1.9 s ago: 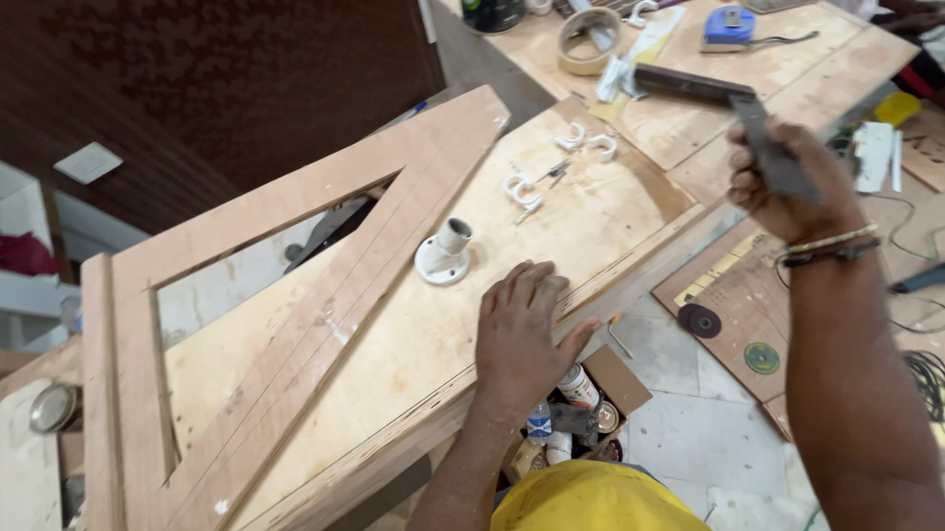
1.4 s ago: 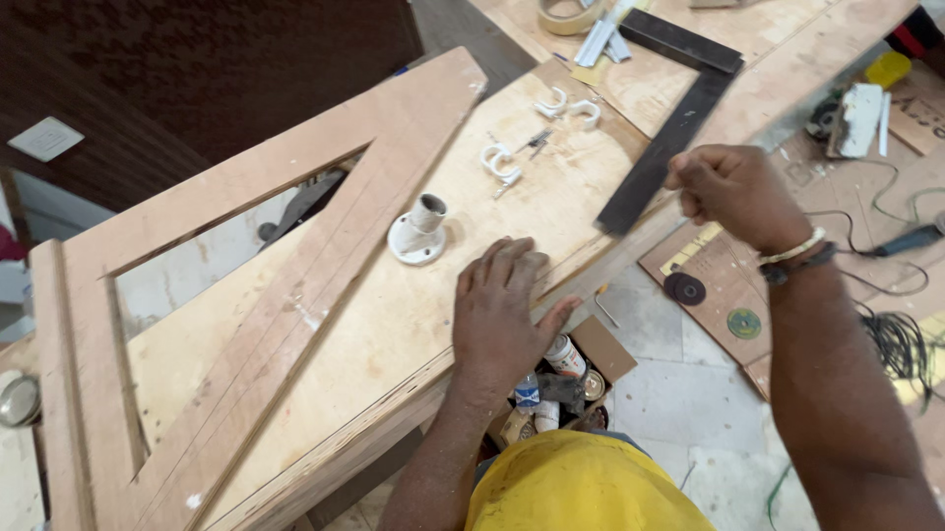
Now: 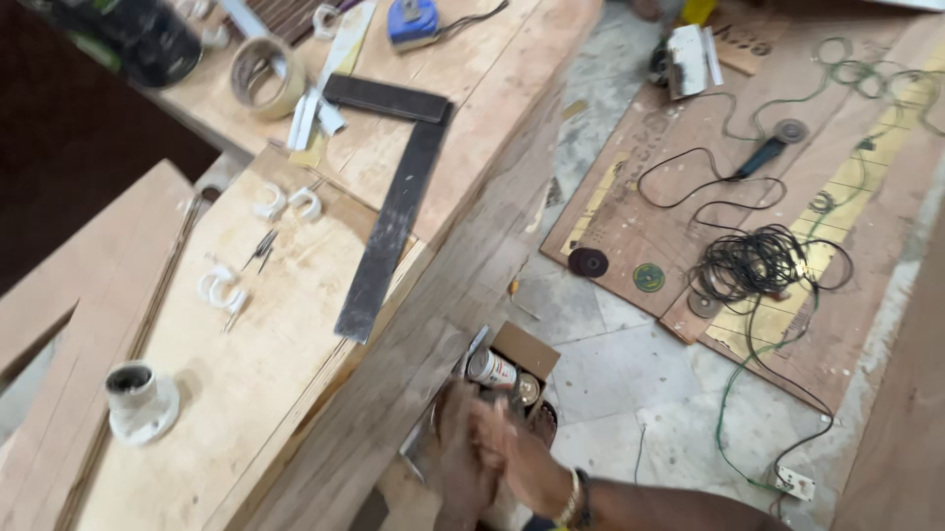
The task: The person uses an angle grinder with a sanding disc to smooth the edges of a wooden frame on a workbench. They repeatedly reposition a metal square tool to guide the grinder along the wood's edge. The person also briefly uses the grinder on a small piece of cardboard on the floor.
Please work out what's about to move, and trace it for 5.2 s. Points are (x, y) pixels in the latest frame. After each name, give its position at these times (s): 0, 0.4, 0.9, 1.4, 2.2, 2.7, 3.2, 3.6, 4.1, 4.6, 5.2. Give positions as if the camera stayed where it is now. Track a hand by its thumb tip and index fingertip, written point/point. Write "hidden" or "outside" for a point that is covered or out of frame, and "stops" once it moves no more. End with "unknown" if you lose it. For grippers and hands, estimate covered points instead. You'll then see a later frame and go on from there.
long shiny gold strip with black lettering: hidden hidden outside outside outside outside outside (608, 439) (683, 423) (684, 353) (712, 249)
left hand: (501, 455)/(463, 391) outside/(446, 499) outside outside outside outside outside outside outside (838, 364)/(834, 356) (850, 216)/(844, 233)
right hand: (506, 430)/(472, 412) outside outside outside outside outside outside outside outside (836, 443)/(832, 458) outside/(938, 322)

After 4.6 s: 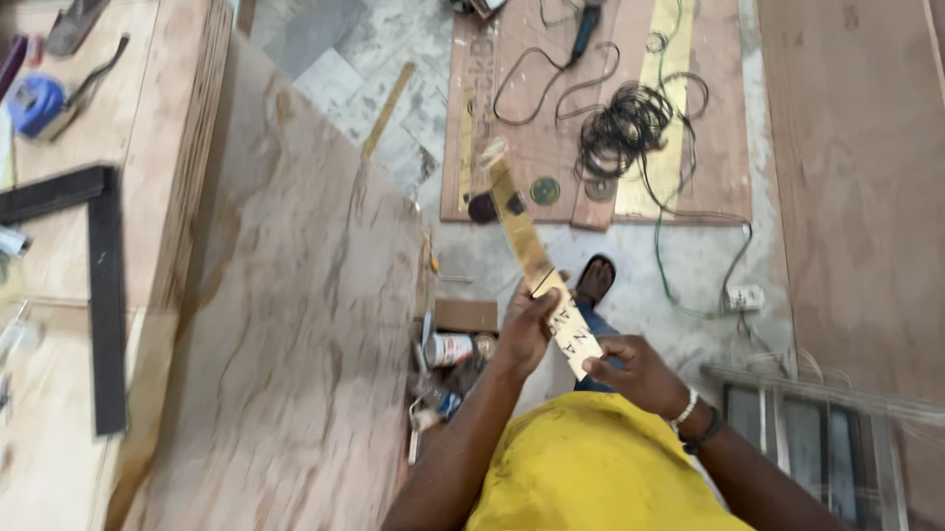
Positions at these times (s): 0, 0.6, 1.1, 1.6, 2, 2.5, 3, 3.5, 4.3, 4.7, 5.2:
long shiny gold strip with black lettering: (537, 265) (524, 140) (509, 159) (524, 194) (508, 177) (481, 140) (467, 115) (465, 98) (450, 89) (447, 84) (459, 99)
blue corded angle grinder: (588, 24) (588, 24) (588, 24) (557, 55) (563, 42) (598, 58) (573, 105) (567, 86) (558, 77) (557, 66) (542, 76)
left hand: (554, 289)/(559, 273) (547, 90)/(560, 104) (512, 92)/(514, 103) (507, 89)/(513, 105) (512, 83)/(517, 94) (513, 69)/(513, 83) (516, 76)/(514, 72) (516, 64)/(512, 61) (508, 62)/(504, 54) stops
right hand: (585, 364)/(597, 371) (677, 141)/(673, 148) (576, 159)/(584, 165) (557, 90)/(566, 86) (564, 79)/(576, 73) (573, 99)/(592, 99) (568, 159)/(571, 169) (571, 150)/(555, 152) (569, 146)/(554, 141) (565, 131)/(551, 131) (551, 136)/(527, 140)

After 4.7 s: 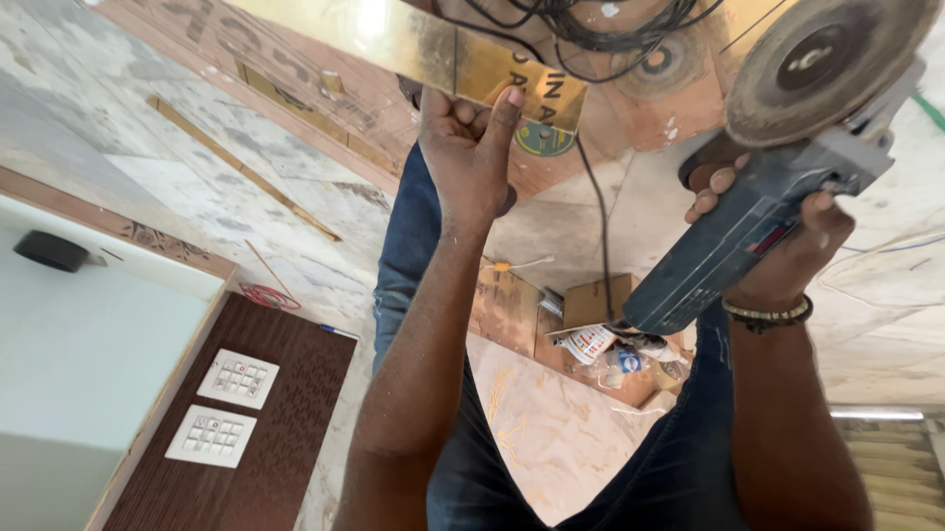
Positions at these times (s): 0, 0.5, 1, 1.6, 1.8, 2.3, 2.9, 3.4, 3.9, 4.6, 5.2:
long shiny gold strip with black lettering: (413, 41) (444, 45) (504, 41) (434, 34) (437, 28) (430, 40) (422, 40) (411, 43) (398, 46) (396, 53) (395, 43)
blue corded angle grinder: (771, 195) (694, 214) (719, 219) (707, 222) (699, 222) (666, 231) (653, 232) (640, 230) (624, 232) (619, 246) (619, 245)
left hand: (514, 95)/(482, 78) (517, 102)/(477, 95) (546, 102)/(538, 96) (534, 106)/(514, 117) (537, 102)/(516, 115) (526, 107)/(508, 119) (518, 106)/(501, 111) (507, 108)/(489, 117) (498, 109)/(477, 121) (494, 116)/(477, 121) (495, 105)/(478, 106)
right hand: (819, 200)/(744, 178) (750, 193)/(670, 199) (779, 203)/(695, 197) (727, 214)/(664, 203) (721, 212)/(657, 201) (685, 223)/(629, 213) (666, 227)/(608, 222) (661, 220)/(599, 222) (640, 223)/(580, 227) (633, 237)/(575, 238) (635, 235)/(578, 240)

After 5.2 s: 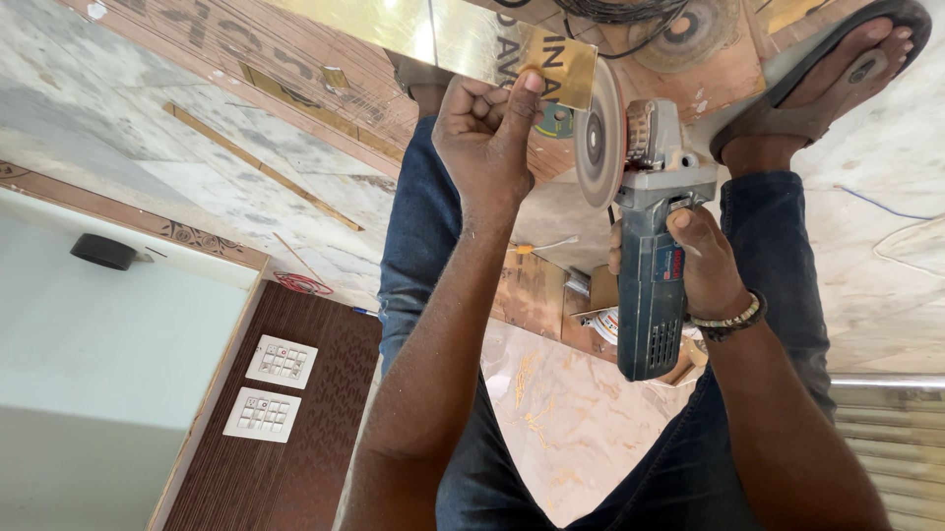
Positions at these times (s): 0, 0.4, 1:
long shiny gold strip with black lettering: (425, 27) (437, 8) outside
blue corded angle grinder: (656, 230) (662, 229) (675, 225)
left hand: (529, 82)/(513, 85) (543, 67)/(524, 76) (560, 50)/(545, 45)
right hand: (685, 218)/(625, 223) (689, 215)/(631, 216) (702, 210)/(646, 213)

